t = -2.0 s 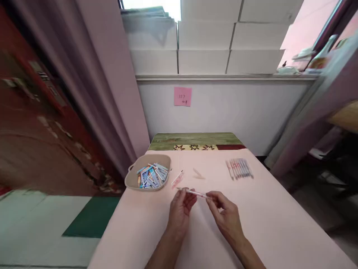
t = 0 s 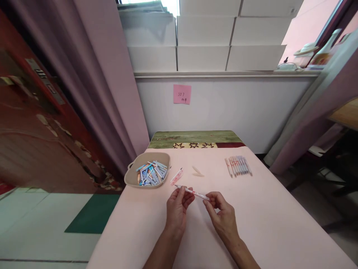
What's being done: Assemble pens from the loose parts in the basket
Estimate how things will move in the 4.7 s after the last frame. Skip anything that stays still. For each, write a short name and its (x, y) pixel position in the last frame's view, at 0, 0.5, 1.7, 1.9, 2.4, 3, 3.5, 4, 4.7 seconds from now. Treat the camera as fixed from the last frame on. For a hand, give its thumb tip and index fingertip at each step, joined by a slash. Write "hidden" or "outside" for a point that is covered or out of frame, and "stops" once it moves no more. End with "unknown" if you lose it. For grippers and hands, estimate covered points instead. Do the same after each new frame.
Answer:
pink and white pen: (193, 192) (194, 190) (196, 192) (197, 192) (199, 189) (221, 170) (227, 165) stops
left hand: (186, 186)/(186, 189) (188, 185)/(188, 186) (192, 185)/(192, 188) (194, 186)/(194, 187) (196, 184)/(196, 184) (222, 175)/(228, 173) (227, 163)/(227, 162) (193, 168)/(193, 162) (179, 169)/(178, 167)
right hand: (206, 201)/(207, 198) (207, 198)/(207, 203) (205, 203)/(207, 202) (210, 200)/(208, 211) (211, 197)/(211, 206) (235, 187)/(233, 191) (232, 187)/(228, 191) (230, 190)/(228, 194) (229, 190)/(227, 194)

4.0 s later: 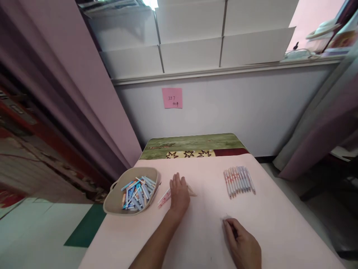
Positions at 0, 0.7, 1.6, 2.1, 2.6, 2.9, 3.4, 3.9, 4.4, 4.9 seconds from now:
white pen refill: hidden hidden (189, 225) (225, 218) (215, 206) (205, 205) (196, 204) (178, 200) (174, 198) (178, 193)
translucent pen grip tip: (193, 194) (193, 194) (193, 194) (193, 193) (183, 196) (181, 197) (178, 203) (168, 202) (164, 196) (167, 191)
pink patterned pen barrel: hidden hidden hidden hidden hidden hidden hidden (172, 218) (189, 207) (190, 210)
left hand: (185, 188)/(185, 180) (167, 190)/(168, 186) (187, 213)/(187, 208) (188, 195)/(192, 196) (181, 197)/(181, 198) (176, 200)/(176, 198) (172, 203)/(173, 203) (164, 203)/(165, 201) (162, 200)/(163, 197) (166, 193)/(166, 193)
right hand: (227, 223)/(225, 226) (225, 223)/(223, 225) (190, 229)/(180, 219) (225, 217)/(223, 212) (212, 211)/(211, 208) (197, 214)/(196, 206) (182, 212)/(181, 207) (176, 206)/(175, 191) (192, 209)/(190, 208) (189, 212)/(187, 209)

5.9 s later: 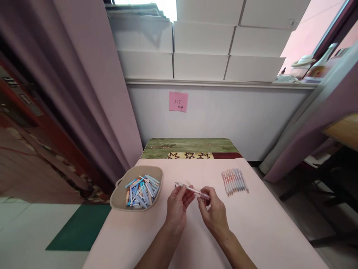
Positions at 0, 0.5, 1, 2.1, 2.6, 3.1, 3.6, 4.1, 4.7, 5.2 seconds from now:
pink patterned pen barrel: (201, 194) (202, 195) (199, 195) (202, 197) (204, 189) (223, 181) (223, 178) (222, 185) stops
pink patterned pen barrel: (179, 194) (179, 194) (179, 194) (179, 194) (179, 194) (179, 194) (179, 194) (179, 194) (172, 206) (171, 205)
left hand: (186, 186)/(186, 187) (186, 187)/(186, 187) (185, 187)/(184, 188) (192, 187)/(191, 189) (208, 192)/(206, 187) (226, 190)/(231, 187) (226, 190)/(233, 189) (217, 199)/(223, 193) (172, 211)/(172, 211) (174, 206)/(175, 210)
right hand: (200, 198)/(201, 193) (202, 196)/(204, 200) (200, 200)/(203, 196) (205, 201)/(208, 200) (221, 200)/(222, 194) (236, 201)/(234, 200) (237, 200)/(234, 200) (238, 204)/(235, 204) (178, 199)/(182, 200) (178, 210)/(179, 212)

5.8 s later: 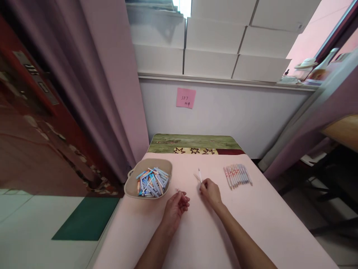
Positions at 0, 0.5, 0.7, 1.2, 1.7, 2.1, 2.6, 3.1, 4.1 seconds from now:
white pen refill: (200, 176) (197, 171) (194, 172) (196, 183) (206, 187) (206, 200) (205, 205) (192, 195) (190, 195)
translucent pen grip tip: (197, 179) (194, 182) (193, 183) (190, 188) (186, 188) (186, 189) (189, 195) (187, 194) (181, 192)
pink patterned pen barrel: (180, 192) (174, 195) (179, 197) (182, 195) (178, 194) (175, 193) (178, 196) (181, 201) (215, 203)
left hand: (183, 191)/(185, 195) (183, 194)/(180, 195) (187, 193)/(185, 196) (191, 190)/(191, 193) (186, 186)/(186, 191) (184, 188)/(184, 191) (190, 194)/(188, 196) (188, 195)/(191, 194) (183, 195)/(184, 195)
right hand: (203, 185)/(202, 185) (199, 176)/(202, 176) (197, 176)/(198, 178) (194, 188)/(191, 188) (212, 197)/(211, 202) (215, 208)/(216, 214) (211, 210)/(214, 215) (206, 207)/(207, 205) (212, 204)/(211, 202)

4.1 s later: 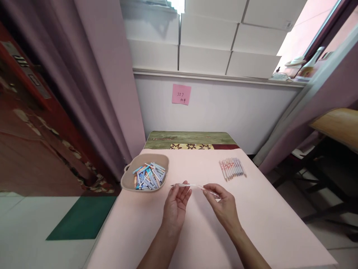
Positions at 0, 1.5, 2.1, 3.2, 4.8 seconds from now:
translucent pen grip tip: (177, 185) (198, 203) (215, 207) (232, 198) (189, 211)
pink patterned pen barrel: (210, 192) (234, 220) (257, 235) (266, 219) (208, 231)
left hand: (179, 186)/(179, 185) (203, 202)/(200, 204) (220, 206)/(216, 208) (237, 197)/(232, 199) (193, 214)/(191, 211)
right hand: (206, 191)/(206, 190) (230, 219)/(231, 221) (250, 231)/(247, 230) (259, 220)/(257, 219) (217, 222)/(215, 239)

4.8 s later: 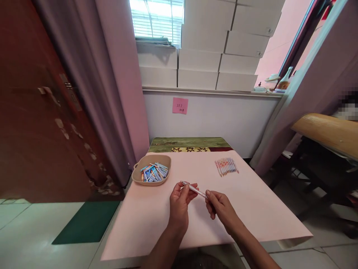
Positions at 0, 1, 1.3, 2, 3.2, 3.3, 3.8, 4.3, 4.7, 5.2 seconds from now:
pink patterned pen barrel: (200, 193) (215, 168) (215, 161) (217, 158) (215, 164) stops
beige basket of pen parts: (152, 170) (152, 170) (152, 170) (152, 170) (152, 172) (155, 173) (160, 170) stops
left hand: (190, 184)/(189, 186) (192, 206)/(198, 200) unknown
right hand: (207, 191)/(207, 205) (218, 172)/(219, 174) (218, 163)/(219, 164) (235, 164)/(235, 164) (184, 178)/(182, 182) (183, 177)/(181, 182) (186, 180)/(184, 183) stops

